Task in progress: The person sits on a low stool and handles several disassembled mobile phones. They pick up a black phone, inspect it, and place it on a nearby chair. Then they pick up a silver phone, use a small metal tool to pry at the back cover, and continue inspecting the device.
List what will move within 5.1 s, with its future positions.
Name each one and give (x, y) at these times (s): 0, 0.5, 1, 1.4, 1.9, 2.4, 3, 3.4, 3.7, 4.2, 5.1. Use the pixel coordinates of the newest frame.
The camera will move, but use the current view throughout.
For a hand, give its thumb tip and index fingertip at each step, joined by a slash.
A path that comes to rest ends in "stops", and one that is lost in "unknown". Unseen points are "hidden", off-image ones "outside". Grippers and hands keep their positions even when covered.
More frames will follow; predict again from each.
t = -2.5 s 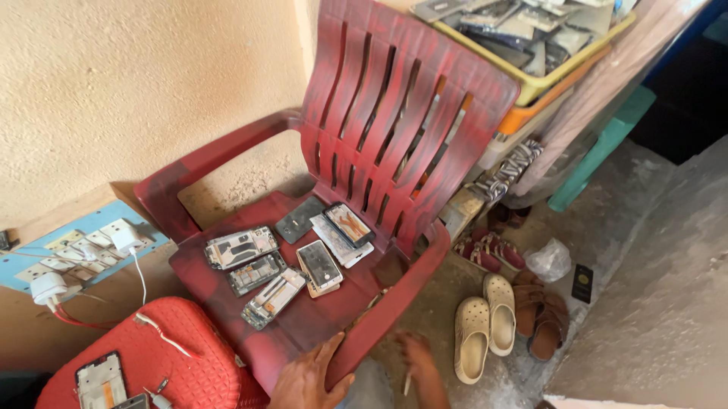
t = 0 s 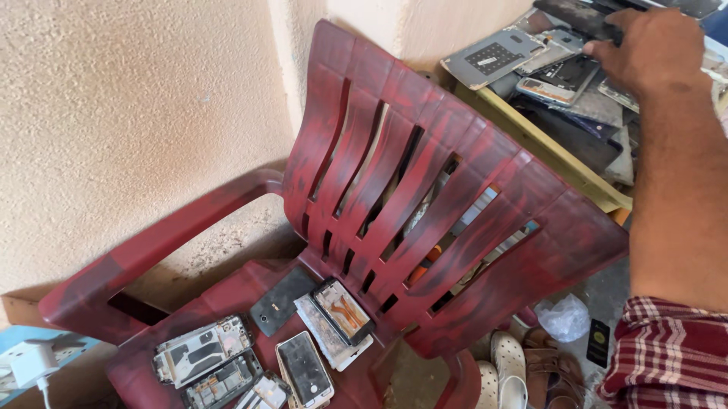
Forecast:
black smartphone: (578, 16) (685, 15) outside (501, 303) outside outside outside outside outside outside outside
right hand: (592, 48)/(619, 22) (718, 33)/outside outside (542, 365)/(530, 359) outside outside outside outside outside outside outside

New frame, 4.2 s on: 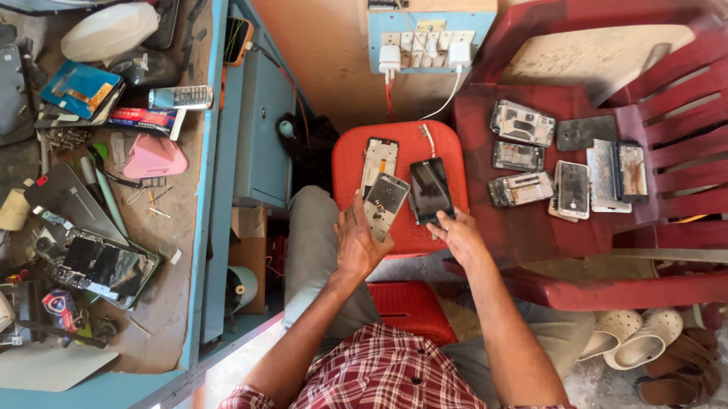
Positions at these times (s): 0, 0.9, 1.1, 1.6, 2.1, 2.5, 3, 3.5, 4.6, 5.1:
black smartphone: (431, 191) (451, 165) (449, 172) (456, 176) (455, 177) (457, 180) (458, 180) (463, 183) stops
silver phone body with gold back: (383, 206) (390, 222) (393, 220) (395, 224) stops
left hand: (388, 237)/(356, 191) (394, 251)/(380, 224) (401, 247)/(386, 222) (391, 228)/(388, 225) (375, 214)/(379, 213) (365, 216)/(382, 212) (375, 216)/(383, 213) (393, 230)/(390, 211) (385, 213)/(386, 213) (377, 212)/(386, 205)
right hand: (440, 214)/(435, 208) (461, 191)/(461, 191) (459, 196)/(458, 196) (465, 201)/(464, 199) (466, 205)/(465, 203) (467, 207)/(467, 205) (470, 209)/(469, 207) (474, 212)/(473, 208) stops

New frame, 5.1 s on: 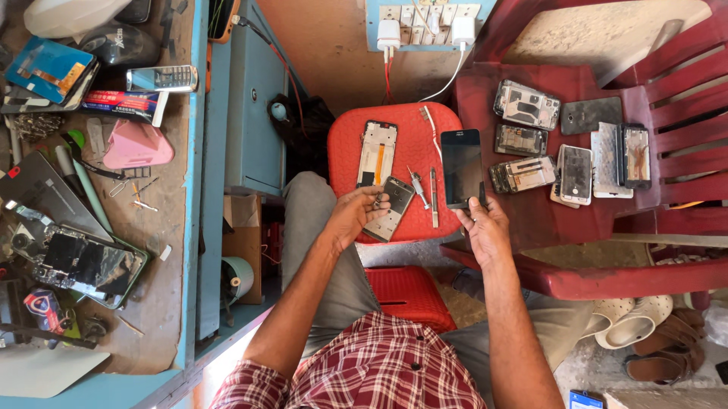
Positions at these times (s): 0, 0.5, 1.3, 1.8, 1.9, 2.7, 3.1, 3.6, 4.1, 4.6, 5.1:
black smartphone: (463, 168) (461, 170) (467, 173) (475, 175) (472, 171) (468, 174) (472, 176) (450, 192) (400, 201) (400, 199) (418, 204)
left hand: (372, 197)/(382, 190) (388, 213)/(388, 207) (420, 183)/(416, 180) (425, 162)/(426, 163) (411, 159)/(415, 159) (100, 172)/(99, 170) (49, 165)/(38, 148) (415, 207)/(402, 176) (374, 187)/(430, 198) (373, 182)/(432, 183) (408, 199)/(436, 186)
right hand: (474, 200)/(471, 198) (474, 200)/(473, 199) (478, 206)/(478, 200) (483, 210)/(482, 200) (479, 206)/(479, 196) (479, 207)/(478, 197) (484, 209)/(482, 201) (463, 233)/(461, 227) (421, 261)/(425, 245) (428, 254)/(431, 241) (408, 263)/(427, 233)

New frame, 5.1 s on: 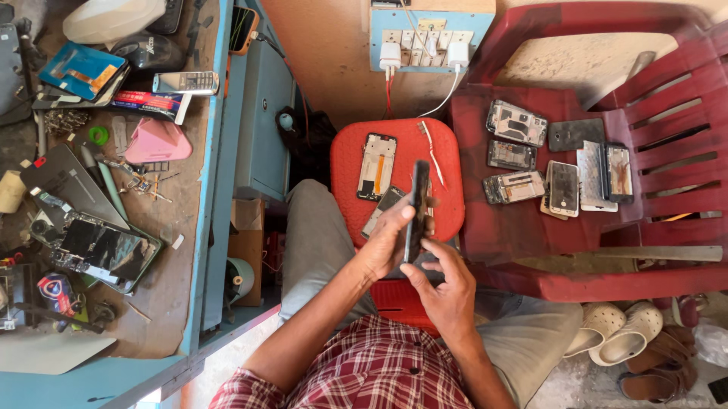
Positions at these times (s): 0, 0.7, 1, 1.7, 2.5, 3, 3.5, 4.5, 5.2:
black smartphone: (416, 211) (418, 213) (420, 218) (437, 232) (438, 237) (430, 244) (426, 250) (420, 220) (420, 220)
left hand: (407, 206)/(434, 195) (425, 233)/(415, 186) (426, 239)/(414, 187) (435, 269)/(413, 206) (429, 274)/(417, 208) (414, 278)/(428, 212) (406, 281)/(428, 219) (415, 220)/(425, 210) (414, 226)/(441, 221)
right hand: (406, 267)/(425, 239) (424, 267)/(426, 241) (423, 265)/(428, 238) (461, 232)/(462, 207) (470, 235)/(464, 220) (466, 262)/(459, 233) (456, 275)/(448, 243) (428, 270)/(436, 238) (441, 266)/(443, 239)

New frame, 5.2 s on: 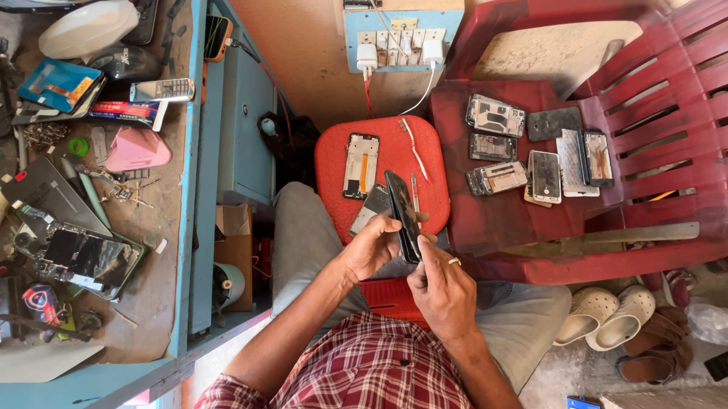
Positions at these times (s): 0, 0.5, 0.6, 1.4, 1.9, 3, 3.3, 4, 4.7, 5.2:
black smartphone: (403, 217) (408, 218) (408, 217) (410, 216) (412, 214) (428, 222) (522, 151) (548, 133) (549, 125) (541, 122)
silver phone body with gold back: (373, 210) (373, 210) (373, 210) (373, 210) (373, 210) (374, 208) (374, 208) (364, 221) (371, 203) (373, 216)
left hand: (397, 224)/(424, 217) (405, 221)/(422, 216) (404, 222)/(418, 213) (406, 220)/(415, 209) (412, 219)/(395, 197) (386, 203)/(393, 190) (379, 221)/(377, 207) (338, 234)/(338, 223) (357, 220)/(352, 204) (359, 227)/(351, 213)
right hand: (427, 261)/(425, 234) (437, 257)/(437, 232) (439, 256)/(439, 233) (442, 253)/(444, 232) (442, 248)/(449, 227) (467, 246)/(454, 242) (556, 180)/(550, 181) (552, 124)/(554, 126) (545, 118)/(554, 127) (444, 225)/(447, 215)

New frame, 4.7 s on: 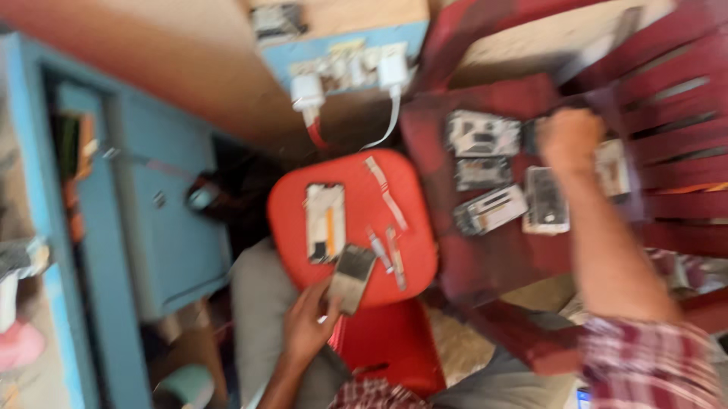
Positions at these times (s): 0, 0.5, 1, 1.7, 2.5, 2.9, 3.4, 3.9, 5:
black smartphone: (552, 132) (547, 150) stops
silver phone body with gold back: (349, 279) (357, 286) (357, 282) (365, 310) (323, 340) (334, 335) (345, 327) (351, 327) (356, 331)
left hand: (337, 300)/(327, 280) (341, 302)/(330, 285) (338, 299)/(334, 295) (339, 338)/(333, 322) (299, 331)/(351, 309) (325, 344)/(353, 296) (357, 355)/(341, 281) (361, 358)/(347, 282) (369, 355)/(335, 285)
right hand: (546, 122)/(557, 132) (443, 309)/(444, 286) (369, 307)/(365, 310) (382, 341)/(375, 333) (357, 391)/(356, 372) (360, 386)/(361, 363) (362, 387)/(362, 350) (365, 382)/(364, 352) (376, 384)/(375, 348)

